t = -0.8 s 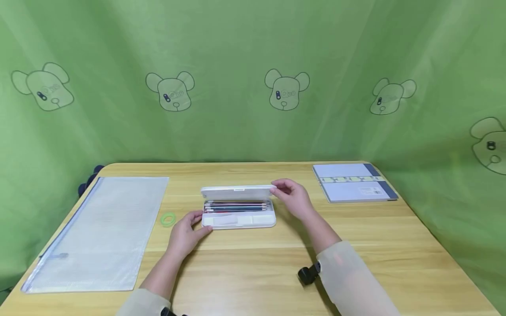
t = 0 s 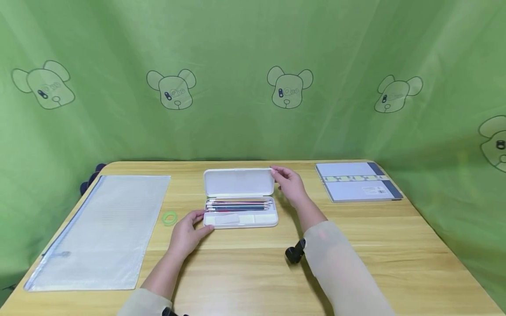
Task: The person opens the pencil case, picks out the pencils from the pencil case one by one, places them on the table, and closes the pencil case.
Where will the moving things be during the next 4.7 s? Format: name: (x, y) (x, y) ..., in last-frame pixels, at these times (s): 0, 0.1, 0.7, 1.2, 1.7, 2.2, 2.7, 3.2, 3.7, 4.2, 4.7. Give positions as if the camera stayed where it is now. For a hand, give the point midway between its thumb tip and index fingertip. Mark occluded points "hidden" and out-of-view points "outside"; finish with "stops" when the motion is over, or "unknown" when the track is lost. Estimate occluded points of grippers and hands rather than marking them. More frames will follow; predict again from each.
red pencil: hidden hidden hidden hidden hidden (238, 202) (240, 202) (247, 201) (298, 203) (325, 207) (326, 211)
right hand: (284, 168) (283, 168) (284, 168) (288, 174) (274, 198) (268, 203) (269, 203) (284, 202) (325, 205) (354, 212) (354, 215)

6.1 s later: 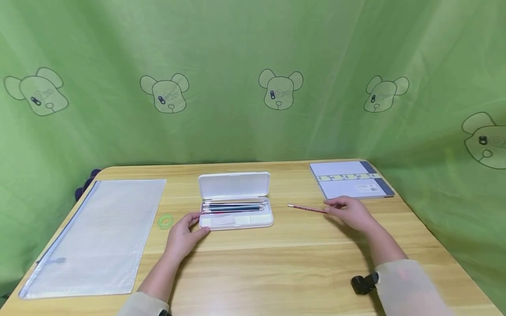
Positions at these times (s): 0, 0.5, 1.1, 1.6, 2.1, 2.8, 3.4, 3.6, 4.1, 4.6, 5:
green pencil: hidden hidden hidden hidden (237, 205) (242, 201) (273, 201) (286, 202) (314, 208) (319, 215) (319, 215)
right hand: (335, 205) (295, 202) (267, 202) (263, 204) (263, 203) (274, 202) (304, 203) (316, 205) (343, 211) (348, 217) (347, 219)

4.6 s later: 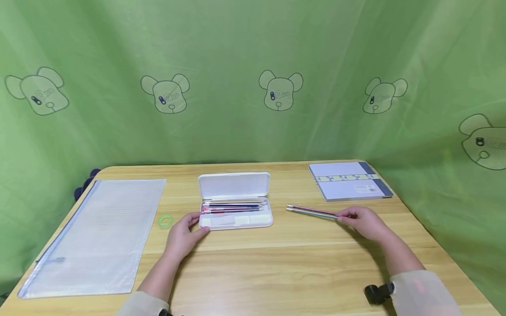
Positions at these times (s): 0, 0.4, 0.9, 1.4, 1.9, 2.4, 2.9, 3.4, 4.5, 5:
dark navy pencil: hidden hidden hidden hidden hidden hidden (236, 204) (236, 204) (274, 202) (302, 207)
right hand: (347, 217) (346, 219) (344, 218) (319, 206) (282, 202) (263, 202) (262, 204) (262, 203) (301, 204) (331, 211)

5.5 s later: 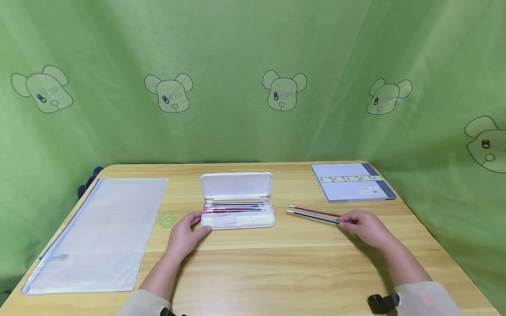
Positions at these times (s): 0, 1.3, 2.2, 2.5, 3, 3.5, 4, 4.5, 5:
right hand: (349, 223) (348, 224) (302, 206) (288, 202) (270, 205) stops

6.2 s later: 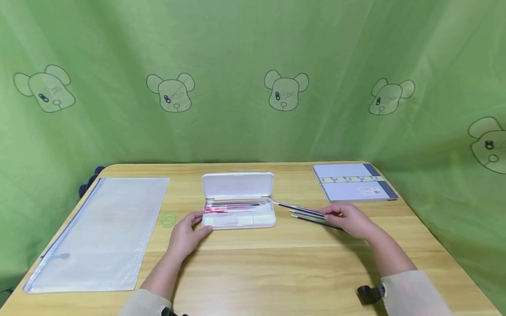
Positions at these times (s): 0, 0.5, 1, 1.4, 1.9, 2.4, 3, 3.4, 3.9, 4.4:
dark navy pencil: (305, 210) (322, 223) (325, 228) stops
right hand: (333, 214) (349, 227) (353, 233) (352, 235) (347, 229) (317, 213) (288, 202) (273, 201) (269, 203) (269, 204)

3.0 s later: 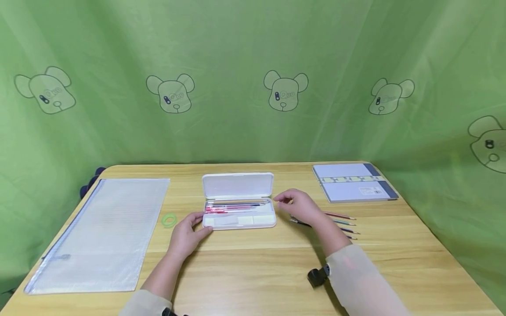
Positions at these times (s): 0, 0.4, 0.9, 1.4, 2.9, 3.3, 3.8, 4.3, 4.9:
light blue pencil: (237, 204) (237, 204) (237, 204) (239, 204) (241, 203) (251, 201) (281, 207) (311, 219) (325, 233)
right hand: (288, 202) (273, 201) (269, 204) (269, 204) (274, 203) (284, 202) (311, 209) (340, 224) (355, 238)

